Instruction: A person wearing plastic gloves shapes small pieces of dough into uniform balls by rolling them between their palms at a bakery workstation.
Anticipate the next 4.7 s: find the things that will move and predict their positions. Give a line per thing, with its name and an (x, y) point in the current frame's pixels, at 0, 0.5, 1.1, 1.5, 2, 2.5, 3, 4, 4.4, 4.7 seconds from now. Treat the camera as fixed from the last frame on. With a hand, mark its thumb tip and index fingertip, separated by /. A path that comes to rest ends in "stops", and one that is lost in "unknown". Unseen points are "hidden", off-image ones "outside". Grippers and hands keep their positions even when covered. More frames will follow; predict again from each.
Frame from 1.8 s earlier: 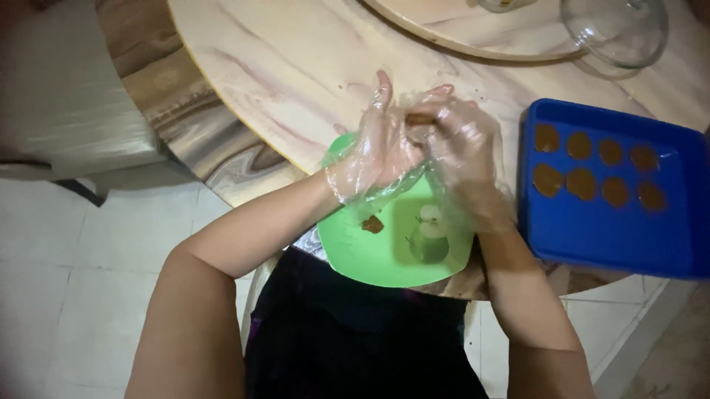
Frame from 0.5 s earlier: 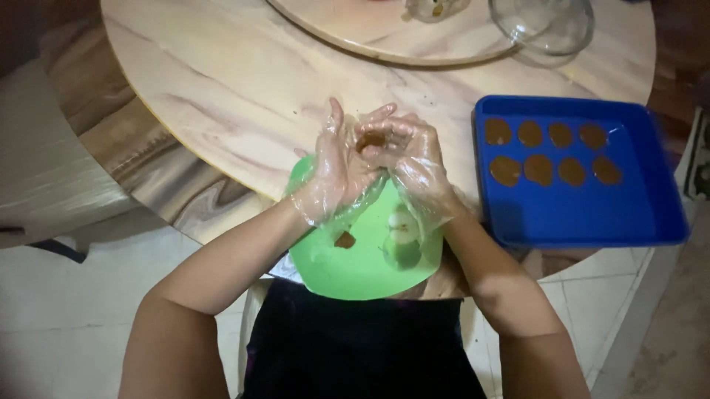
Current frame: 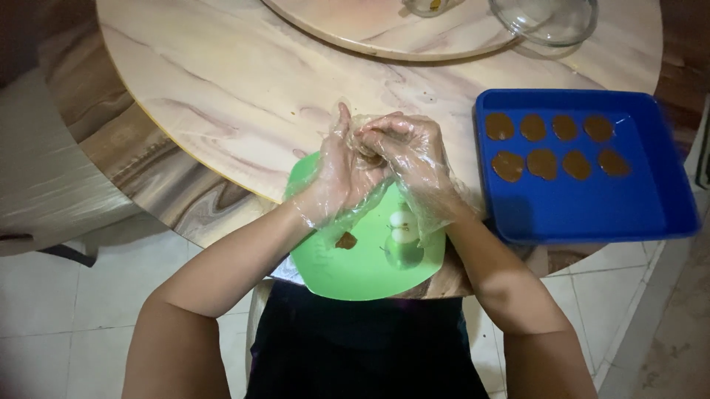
brown dough piece: (369, 156) (373, 155) (360, 153) (359, 148) (359, 148) (364, 152) (365, 154) (367, 153) (373, 123) (351, 154)
left hand: (338, 109)/(391, 122) (340, 105)/(397, 117) (323, 86)/(393, 100) (319, 96)/(387, 99) (326, 101)/(377, 103) (330, 104)/(399, 119) (322, 95)/(388, 112) (326, 107)/(396, 110) (331, 106)/(388, 116) (320, 93)/(381, 97)
right hand: (360, 137)/(360, 132) (362, 135)/(356, 120) (359, 161)/(351, 134) (354, 157)/(347, 133) (344, 145)/(333, 139) (348, 146)/(338, 139) (359, 162)/(360, 129) (349, 155)/(351, 143) (381, 129)/(361, 119) (370, 140)/(353, 129)

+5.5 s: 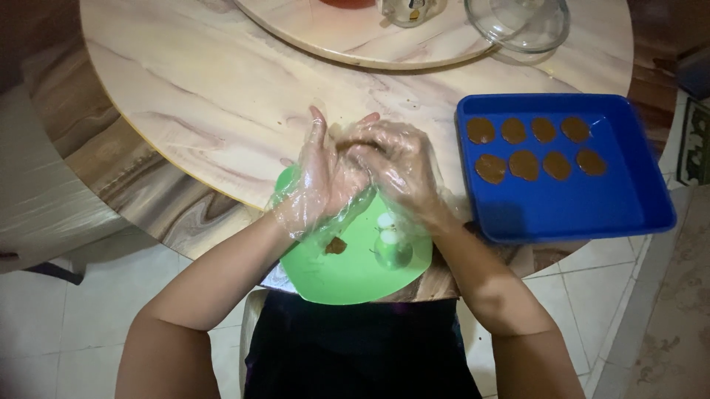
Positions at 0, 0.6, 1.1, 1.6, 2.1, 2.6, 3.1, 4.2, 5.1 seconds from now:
brown dough piece: (355, 147) (345, 161) (347, 166) (348, 166) (351, 161) (347, 159) (348, 169) (356, 148) (358, 134)
left hand: (311, 109)/(378, 114) (321, 111)/(356, 127) (307, 110)/(371, 116) (305, 103)/(380, 111) (312, 114)/(370, 119) (322, 114)/(370, 125) (321, 119)/(385, 129) (326, 101)/(382, 116) (329, 108)/(379, 114)
right hand: (347, 152)/(338, 144) (325, 167)/(323, 152) (328, 172)/(324, 163) (327, 172)/(324, 164) (338, 157)/(334, 144) (339, 167)/(336, 154) (335, 169)/(333, 161) (356, 142)/(350, 122) (352, 137)/(350, 132)

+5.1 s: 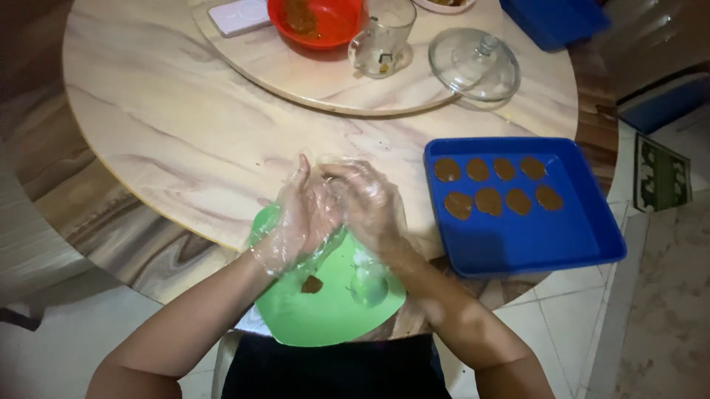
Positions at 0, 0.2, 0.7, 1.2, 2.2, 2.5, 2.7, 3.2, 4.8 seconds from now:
brown dough piece: (331, 180) (314, 204) (327, 205) (329, 206) (319, 210) (319, 211) (320, 211) (327, 205) (315, 210)
left hand: (304, 155)/(351, 159) (295, 157)/(354, 163) (288, 158)/(354, 165) (298, 159)/(351, 172) (292, 159)/(347, 166) (294, 157)/(349, 166) (293, 159)/(348, 166) (293, 162)/(350, 168) (285, 158)/(345, 163)
right hand: (324, 184)/(323, 179) (314, 192)/(312, 187) (307, 206)/(304, 200) (308, 205)/(309, 192) (312, 216)/(305, 203) (312, 215)/(306, 205) (310, 214)/(304, 205) (312, 207)/(309, 198) unknown

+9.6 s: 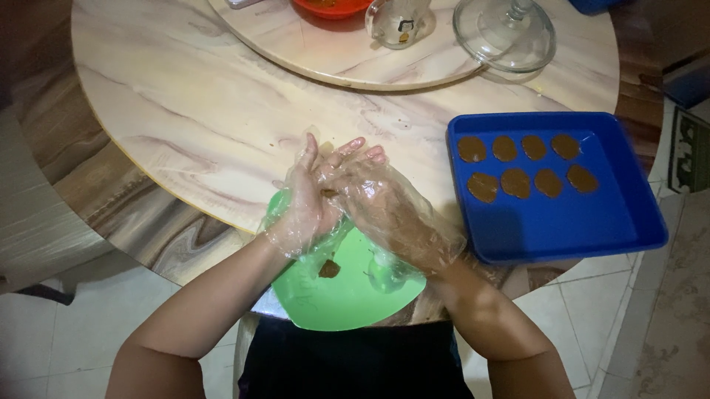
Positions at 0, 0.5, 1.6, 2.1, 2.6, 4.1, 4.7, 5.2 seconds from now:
brown dough piece: (331, 193) (330, 193) (331, 175) (343, 187) (333, 178) (339, 204) (348, 188) (347, 200)
left hand: (305, 135)/(362, 142) (304, 135)/(360, 141) (316, 124)/(369, 135) (308, 136)/(370, 143) (317, 126)/(365, 140) (318, 141)/(369, 162) stops

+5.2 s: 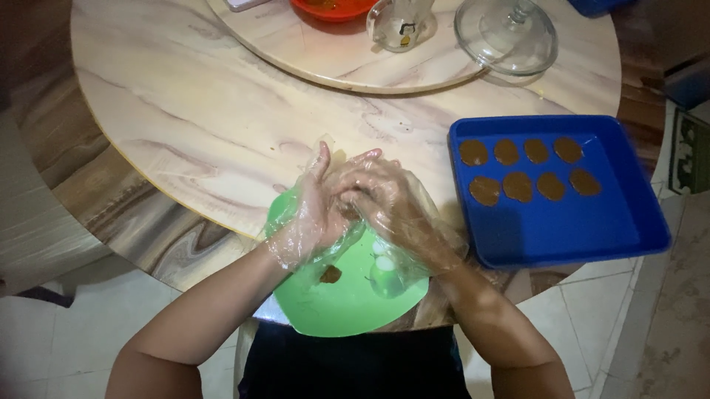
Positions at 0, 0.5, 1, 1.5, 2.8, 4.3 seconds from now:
brown dough piece: (348, 203) (332, 195) (341, 197) (332, 210) (350, 194) (346, 175)
left hand: (322, 147)/(373, 163) (319, 129)/(364, 151) (303, 136)/(352, 145) (298, 138)/(362, 143) (307, 147)/(369, 152) (315, 131)/(379, 150)
right hand: (340, 193)/(335, 189) (331, 193)/(328, 179) (328, 214)/(331, 183) (328, 206)/(329, 189) (343, 182)/(342, 173) (334, 187)/(327, 163)

